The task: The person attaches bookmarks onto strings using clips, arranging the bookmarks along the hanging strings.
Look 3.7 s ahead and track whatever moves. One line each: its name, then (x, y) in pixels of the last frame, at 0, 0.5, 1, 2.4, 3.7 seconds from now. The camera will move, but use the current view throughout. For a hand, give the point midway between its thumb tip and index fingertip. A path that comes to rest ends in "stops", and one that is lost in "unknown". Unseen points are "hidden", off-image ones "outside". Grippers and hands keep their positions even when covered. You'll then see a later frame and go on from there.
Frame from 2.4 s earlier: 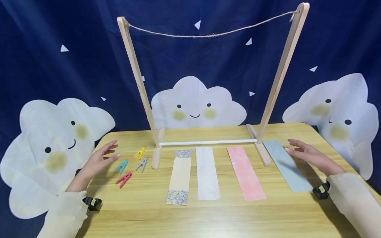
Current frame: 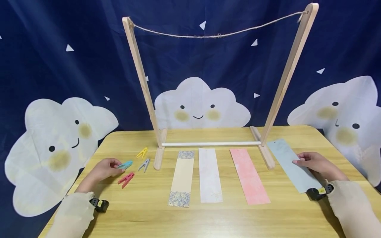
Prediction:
pale blue-green bookmark: (294, 166) (298, 154) (302, 141) (268, 116) (257, 86)
teal clothespin: (126, 165) (126, 158) (127, 153) (163, 124) (198, 61)
left hand: (120, 169) (121, 156) (124, 149) (159, 121) (198, 49)

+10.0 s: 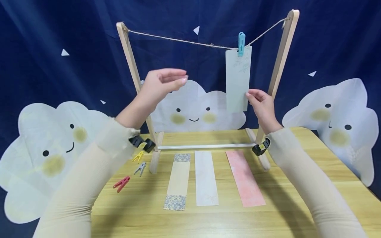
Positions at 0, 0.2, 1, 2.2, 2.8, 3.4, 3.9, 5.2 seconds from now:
red clothespin: (122, 184) (122, 184) (122, 184) (122, 184) (122, 184) (122, 183) (121, 183) (123, 163)
left hand: (185, 76) (174, 92) (147, 135) (125, 170) (120, 178) (122, 185) (124, 186) (119, 159)
right hand: (246, 92) (248, 96) (251, 133) (248, 164) (246, 168) (244, 170) (244, 174) (247, 165)

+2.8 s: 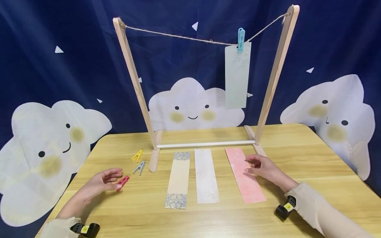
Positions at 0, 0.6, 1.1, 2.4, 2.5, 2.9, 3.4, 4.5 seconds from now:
pink bookmark: (245, 175) (245, 175) (244, 175) (246, 171) (247, 169) (241, 160) (231, 151) (212, 124)
red clothespin: (123, 182) (122, 183) (121, 183) (122, 163) (125, 161) (137, 153) (151, 132) (173, 87)
left hand: (119, 178) (121, 185) (123, 186) (118, 159) (121, 156) (135, 147) (149, 126) (171, 75)
right hand: (245, 165) (244, 167) (244, 171) (246, 162) (247, 161) (245, 153) (236, 146) (220, 124)

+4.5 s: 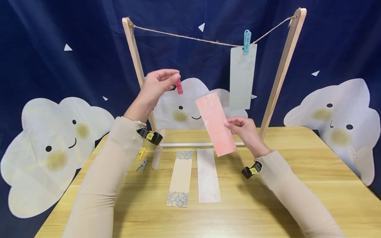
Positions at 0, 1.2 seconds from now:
pink bookmark: (216, 124) (215, 88)
red clothespin: (179, 86) (204, 35)
left hand: (177, 74) (205, 20)
right hand: (224, 124) (223, 90)

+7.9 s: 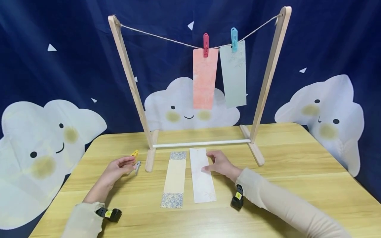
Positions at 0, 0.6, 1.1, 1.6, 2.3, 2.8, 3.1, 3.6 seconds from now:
white bookmark: (202, 175) (206, 176) (207, 173) (208, 172) (209, 170) (206, 160) (202, 152) (194, 136)
gray clothespin: (137, 167) (135, 167) (135, 167) (135, 166) (137, 164) (134, 155) (133, 155) (138, 135)
left hand: (133, 163) (132, 168) (132, 170) (134, 171) (134, 166) (130, 155) (127, 152) (132, 131)
right hand: (204, 163) (206, 165) (206, 167) (206, 169) (207, 162) (209, 152) (208, 146) (201, 132)

